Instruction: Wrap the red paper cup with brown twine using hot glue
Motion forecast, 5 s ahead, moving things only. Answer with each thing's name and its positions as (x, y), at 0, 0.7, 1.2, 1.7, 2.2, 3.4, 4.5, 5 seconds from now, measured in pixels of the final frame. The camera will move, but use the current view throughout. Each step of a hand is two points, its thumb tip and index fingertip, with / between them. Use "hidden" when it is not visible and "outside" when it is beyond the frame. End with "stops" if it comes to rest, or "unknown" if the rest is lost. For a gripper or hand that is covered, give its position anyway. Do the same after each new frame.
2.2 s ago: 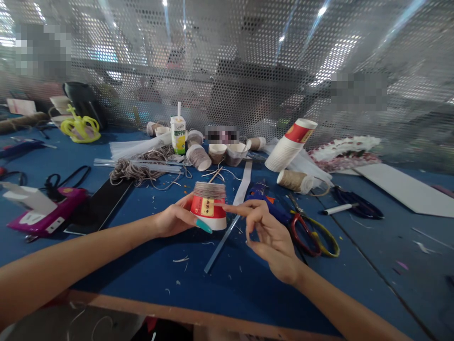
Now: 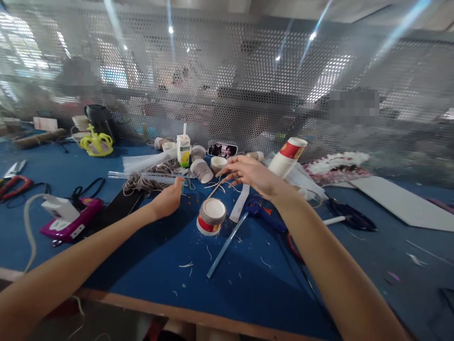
blue hot glue gun with glue stick: (264, 214) (264, 214) (264, 214) (264, 214) (264, 214) (255, 208) (262, 187) (271, 205)
length of brown twine: hidden (224, 174) (253, 167) (242, 169) (245, 172) (251, 246) (250, 244) (241, 207)
left hand: (181, 195)/(188, 186) (237, 156)/(238, 145) (238, 165)/(235, 150) (208, 161)/(203, 167) (213, 171)/(205, 180) (208, 196)/(211, 194) (236, 207)/(243, 197) (224, 161)/(227, 151)
right hand: (224, 166)/(228, 166) (210, 193)/(206, 174) (250, 136)/(247, 155) unknown

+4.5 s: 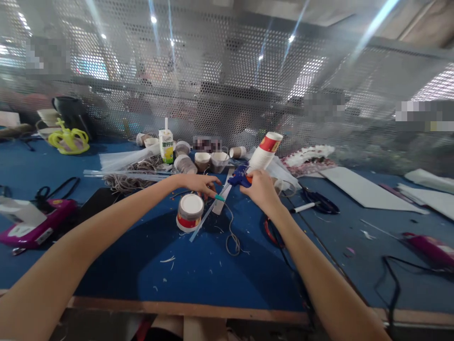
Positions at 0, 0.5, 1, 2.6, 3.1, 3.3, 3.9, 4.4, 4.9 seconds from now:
red paper cup partly wrapped in twine: (189, 212) (189, 212) (189, 212) (189, 212) (189, 212) (189, 212) (190, 207) (185, 202) (185, 202)
blue hot glue gun with glue stick: (242, 178) (250, 195) (247, 182) (242, 178) (242, 175) (241, 177) (245, 187) (239, 198) (239, 198)
length of brown twine: (231, 232) (222, 198) (225, 204) (227, 211) stops
left hand: (217, 198)/(224, 189) (205, 154)/(209, 144) (202, 176)/(206, 171) (184, 210)/(223, 238) unknown
right hand: (240, 185)/(244, 177) (255, 199)/(252, 191) (247, 191)/(247, 180) (233, 179)/(232, 187) (233, 178)/(231, 187) (233, 178)/(231, 187) (233, 190)/(236, 200) (228, 201)/(225, 209) (228, 200)/(228, 213)

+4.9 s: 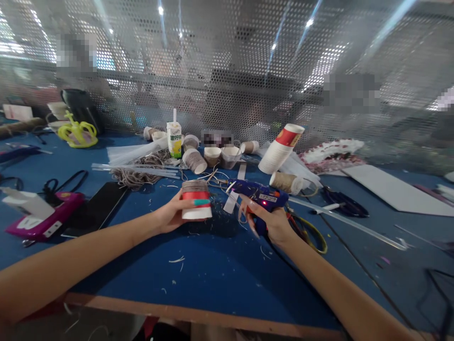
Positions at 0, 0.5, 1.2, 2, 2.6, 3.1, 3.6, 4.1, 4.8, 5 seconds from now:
red paper cup partly wrapped in twine: (196, 200) (201, 198) (206, 203) (210, 207) (218, 213) (222, 210) (230, 203) (226, 204) (208, 215) (208, 215)
blue hot glue gun with glue stick: (261, 197) (249, 210) (257, 194) (259, 204) stops
left hand: (201, 204)/(201, 188) (210, 211)/(201, 185) (212, 222)/(192, 175) (217, 231)/(197, 178) (223, 243)/(203, 186) (219, 233)/(211, 189) (198, 189)/(206, 189) (192, 182)/(202, 181) (184, 172)/(208, 177) (180, 169)/(207, 177)
right hand: (245, 199)/(244, 214) (230, 219)/(236, 223) (240, 196)/(248, 202) (214, 223)/(219, 189) (211, 217)/(224, 189) (219, 210)/(232, 189) (227, 199)/(240, 186) (221, 211)/(234, 189) (215, 241)/(223, 190) (232, 199)/(237, 187)

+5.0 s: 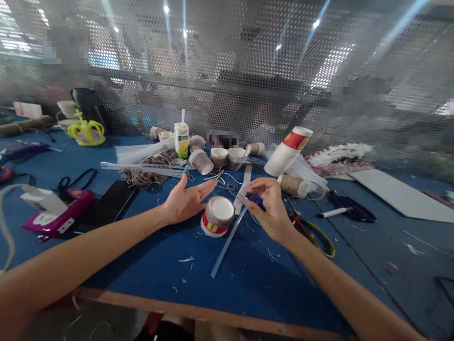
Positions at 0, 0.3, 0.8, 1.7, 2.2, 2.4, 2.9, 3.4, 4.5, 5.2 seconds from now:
red paper cup partly wrapped in twine: (218, 217) (218, 217) (218, 217) (218, 217) (218, 217) (218, 217) (216, 207) (212, 200) stops
blue hot glue gun with glue stick: (258, 202) (258, 202) (258, 202) (258, 202) (258, 202) (264, 204) (266, 197) (275, 193) (266, 208) (265, 208)
left hand: (189, 170)/(216, 179) (187, 168)/(212, 185) (180, 170)/(203, 177) (199, 183)/(201, 174) (199, 185)/(202, 171) (212, 226)/(212, 177) (218, 216)/(212, 189) (215, 205)/(207, 186) stops
right hand: (243, 202)/(247, 190) (197, 187)/(205, 189) (189, 186)/(192, 188) (251, 190)/(254, 199) (249, 193)/(257, 187) (249, 207)/(266, 201) (261, 201)/(265, 195) (256, 195)/(265, 212) (242, 218)/(252, 225) (246, 214)/(258, 231)

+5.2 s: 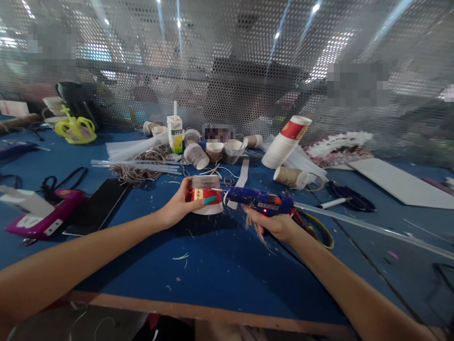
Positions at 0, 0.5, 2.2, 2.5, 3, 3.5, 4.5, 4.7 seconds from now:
red paper cup partly wrapped in twine: (206, 194) (206, 193) (185, 173) (182, 170) (177, 169) (178, 169) (204, 193) (203, 193)
blue hot glue gun with glue stick: (260, 201) (261, 201) (271, 195) (268, 194) (274, 203) stops
length of brown twine: (227, 178) (227, 178) (227, 178) (227, 178) (227, 178) (216, 170) (226, 183) (223, 184)
left hand: (208, 199)/(202, 180) (207, 198)/(200, 179) (191, 175)/(170, 164) (186, 172)/(167, 163) (180, 169)/(164, 163) (179, 168)/(165, 163) (204, 200)/(201, 172) (203, 199)/(204, 175)
right hand: (242, 208)/(255, 225) (242, 209)/(256, 225) (262, 210)/(274, 190) (271, 198)/(268, 179) (191, 186)/(188, 174) (191, 174)/(194, 179) (231, 179)/(232, 171) (226, 183)/(227, 174)

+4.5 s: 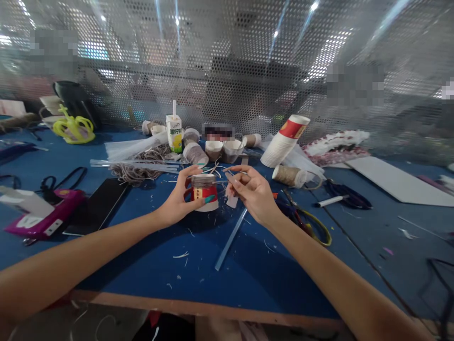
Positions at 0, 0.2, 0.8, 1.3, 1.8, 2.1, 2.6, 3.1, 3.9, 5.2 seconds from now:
length of brown twine: (226, 182) (223, 183) (218, 188) stops
left hand: (204, 199)/(201, 171) (203, 198)/(204, 174) (199, 193)/(204, 176) (196, 193)/(204, 175) (200, 196)/(204, 177) (200, 194)/(204, 177) (199, 194)/(204, 177) (198, 193)/(204, 178) (202, 193)/(205, 178) (198, 194)/(204, 178)
right hand: (231, 177)/(231, 170) (226, 182)/(227, 173) (222, 183)/(220, 174) (221, 185)/(221, 175) (220, 186)/(221, 174) (219, 187)/(221, 175) (218, 187)/(220, 176) (218, 187)/(221, 177) (214, 194)/(221, 176) (215, 194)/(221, 177)

